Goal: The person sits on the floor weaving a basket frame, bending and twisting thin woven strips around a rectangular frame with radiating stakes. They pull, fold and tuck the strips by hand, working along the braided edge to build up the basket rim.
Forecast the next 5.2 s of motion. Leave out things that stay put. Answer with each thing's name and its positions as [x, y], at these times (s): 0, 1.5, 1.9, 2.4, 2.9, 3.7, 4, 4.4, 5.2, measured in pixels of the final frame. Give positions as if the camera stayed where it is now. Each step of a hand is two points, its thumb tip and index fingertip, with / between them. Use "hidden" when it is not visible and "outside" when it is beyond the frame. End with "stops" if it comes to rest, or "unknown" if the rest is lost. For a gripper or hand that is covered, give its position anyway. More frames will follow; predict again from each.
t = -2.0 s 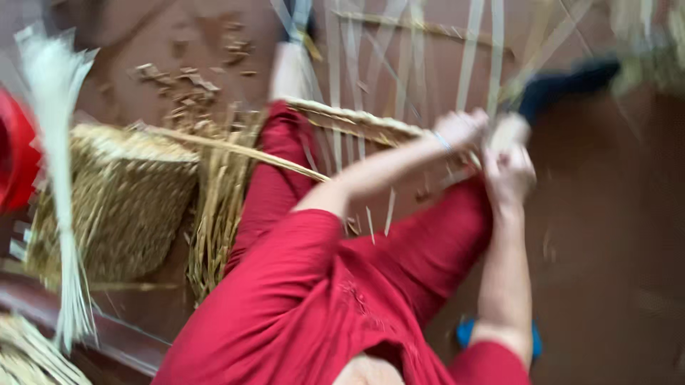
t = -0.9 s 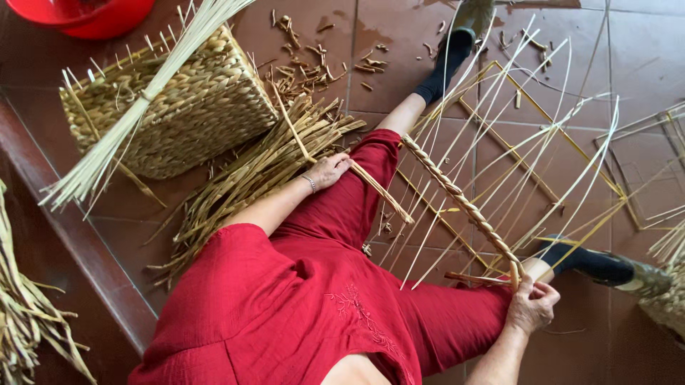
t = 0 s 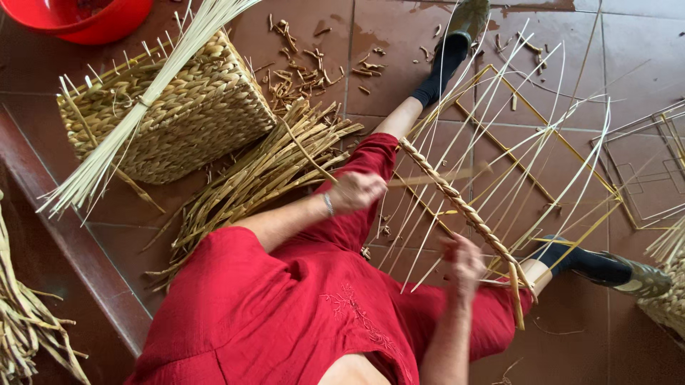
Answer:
long dried water hyacinth strip: [359, 184] [348, 205] [355, 196] [371, 174] [364, 181] [348, 199] [336, 206] [344, 203] [332, 207]
left hand: [383, 187]/[381, 189] [413, 240]/[407, 233] [396, 236]/[403, 229] [400, 216]/[403, 212] [391, 213]/[386, 214] [384, 234]/[380, 231] [398, 242]/[395, 232] [396, 238]/[391, 231] [391, 249]/[393, 247]
right hand: [467, 243]/[462, 235] [444, 240]/[439, 235] [413, 242]/[412, 235] [421, 249]/[422, 244] [406, 247]/[401, 241] [401, 246]/[399, 241] [402, 246]/[401, 240] [404, 247]/[403, 242] [396, 249]/[397, 245]

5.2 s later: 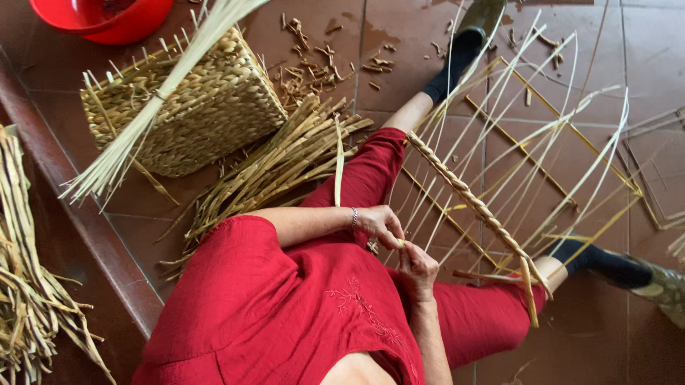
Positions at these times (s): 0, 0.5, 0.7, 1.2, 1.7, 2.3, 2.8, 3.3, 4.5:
long dried water hyacinth strip: [339, 201] [338, 204] [340, 210] [340, 210] [360, 214] [385, 227] [369, 227] [375, 232] [532, 382]
left hand: [398, 245]/[401, 243] [398, 248]/[398, 245] [397, 248]/[396, 242] [403, 246]/[399, 242] [409, 241]/[418, 234] [411, 249]/[415, 247] [429, 263]/[429, 255] [463, 278]/[454, 274] [401, 270]/[411, 270]
right hand: [403, 245]/[404, 240] [401, 246]/[397, 246] [398, 247]/[395, 246] [404, 247]/[406, 246] [438, 257]/[441, 246] [484, 269]/[482, 265] [470, 263]/[469, 260] [484, 271]/[472, 265] outside

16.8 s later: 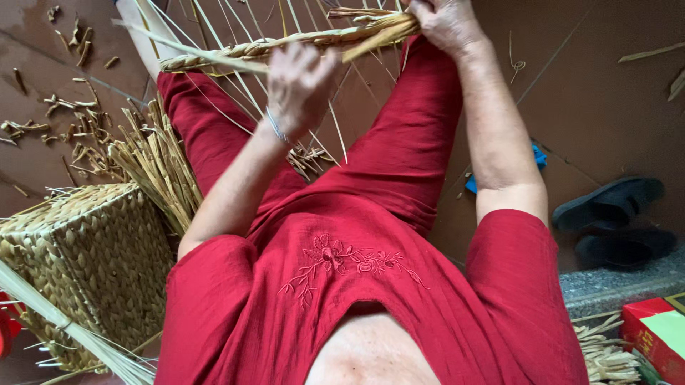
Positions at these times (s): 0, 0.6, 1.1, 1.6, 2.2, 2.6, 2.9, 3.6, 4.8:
wire basket frame with white stakes and braided edge: [280, 27] [278, 24] [277, 26] [266, 23] [270, 20] [272, 2] [273, 23] [268, 24] [270, 19]
long dried water hyacinth strip: [262, 67] outside [366, 4] [352, 4] [243, 36] [238, 35] [267, 39] [268, 27] [329, 143]
left hand: [322, 66]/[328, 54] outside outside [338, 9]/outside [335, 43]/[332, 15] [388, 0]/outside [393, 68]/[374, 15] unknown
right hand: [410, 6]/outside [422, 6]/[414, 5] [415, 5]/[410, 1] [401, 16]/[399, 12] [406, 0]/outside [390, 3]/outside outside [394, 17]/[390, 6] [384, 16]/[386, 14]

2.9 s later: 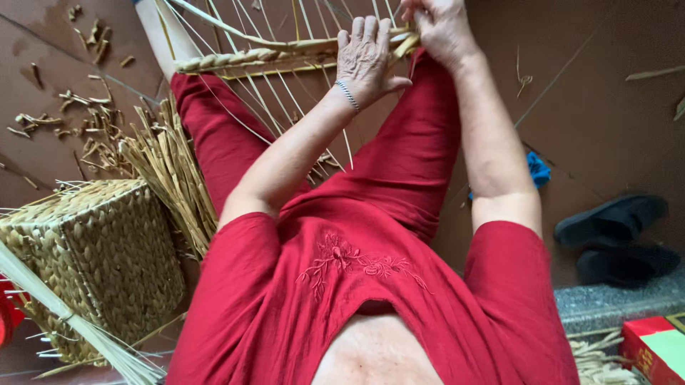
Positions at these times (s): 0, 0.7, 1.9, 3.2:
wire basket frame with white stakes and braided edge: [287, 30] [282, 31] [284, 25] outside
long dried water hyacinth strip: [280, 45] [282, 34] [336, 148] [292, 22]
right hand: [412, 12]/[405, 7] [405, 28]/[402, 18] [395, 27]/[398, 25] [382, 31]/[375, 23]

